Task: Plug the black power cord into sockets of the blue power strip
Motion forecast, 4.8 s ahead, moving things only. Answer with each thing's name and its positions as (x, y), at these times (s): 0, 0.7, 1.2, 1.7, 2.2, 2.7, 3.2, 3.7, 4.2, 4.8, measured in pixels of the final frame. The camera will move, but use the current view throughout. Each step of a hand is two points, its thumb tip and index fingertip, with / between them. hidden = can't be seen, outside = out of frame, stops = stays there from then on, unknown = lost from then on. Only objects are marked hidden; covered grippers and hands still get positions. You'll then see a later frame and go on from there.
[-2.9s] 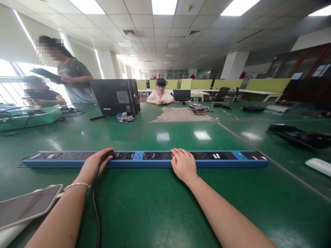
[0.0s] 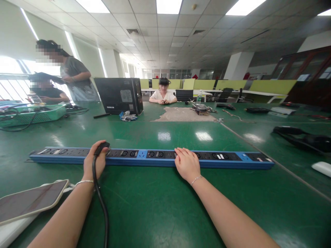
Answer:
black power cord: (97, 189) (129, 193) stops
left hand: (107, 150)/(107, 142) (140, 153)/(142, 147) (141, 156)/(144, 149) stops

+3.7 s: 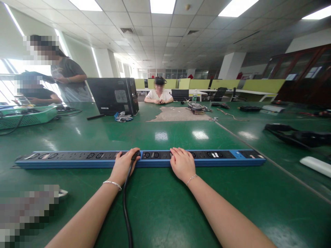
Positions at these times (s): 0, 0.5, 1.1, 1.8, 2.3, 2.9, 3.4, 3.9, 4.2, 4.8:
black power cord: (124, 195) (125, 194) (124, 195) (135, 193) (155, 195) (160, 196) stops
left hand: (138, 156)/(139, 150) (138, 156)/(139, 150) (139, 157)/(139, 151) (148, 156)/(150, 148) (162, 154)/(165, 146) (165, 156)/(170, 149) (165, 156)/(170, 150) (163, 156)/(169, 151) (165, 156)/(170, 151) (162, 159)/(163, 149)

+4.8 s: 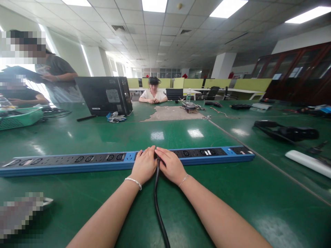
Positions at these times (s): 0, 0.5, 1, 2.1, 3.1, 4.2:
black power cord: (156, 198) (156, 198) (156, 199) (157, 199) (158, 199) (217, 196)
right hand: (161, 161)/(154, 151) (161, 158)/(155, 150) (160, 156)/(154, 151) (160, 157)/(155, 150) (159, 156)/(155, 150) (198, 147)/(195, 144)

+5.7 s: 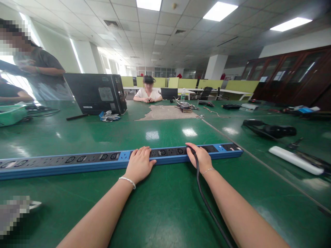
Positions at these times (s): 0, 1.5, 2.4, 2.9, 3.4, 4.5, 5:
black power cord: (201, 193) (201, 193) (233, 191) (233, 191) stops
right hand: (188, 149)/(185, 145) (187, 148)/(187, 144) (216, 141)/(212, 140) (212, 143)/(210, 142) (211, 144)/(211, 140) (212, 146)/(212, 142) (216, 144)/(214, 141)

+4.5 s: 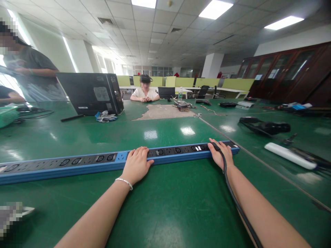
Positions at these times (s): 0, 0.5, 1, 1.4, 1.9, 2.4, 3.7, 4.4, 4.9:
black power cord: (230, 189) (230, 190) (247, 189) (240, 188) (240, 189) (241, 191) (245, 188) (233, 188) (231, 188)
right hand: (210, 144)/(210, 140) (213, 142)/(212, 139) (228, 141)/(223, 139) (219, 141)/(216, 140) (218, 143)/(217, 139) (217, 143)/(216, 140) (224, 140)/(217, 137) (211, 142)/(209, 140) (210, 144)/(208, 141)

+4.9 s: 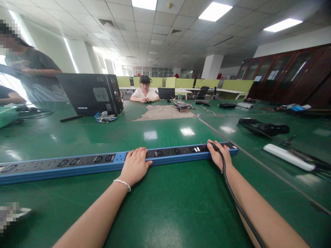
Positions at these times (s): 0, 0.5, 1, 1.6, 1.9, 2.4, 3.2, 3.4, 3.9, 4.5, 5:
black power cord: (230, 189) (230, 190) (229, 190) (235, 187) (212, 189) (206, 188) (208, 189) (203, 189) (211, 190) (211, 191) (202, 191)
right hand: (209, 145)/(207, 142) (209, 145)/(208, 143) (209, 145)/(208, 143) (218, 140)/(215, 137) (188, 144)/(186, 143) (184, 145)/(184, 142) (184, 145)/(184, 142) (183, 146)/(183, 141) (186, 143)/(185, 142) (185, 144)/(185, 142) (184, 147)/(184, 143)

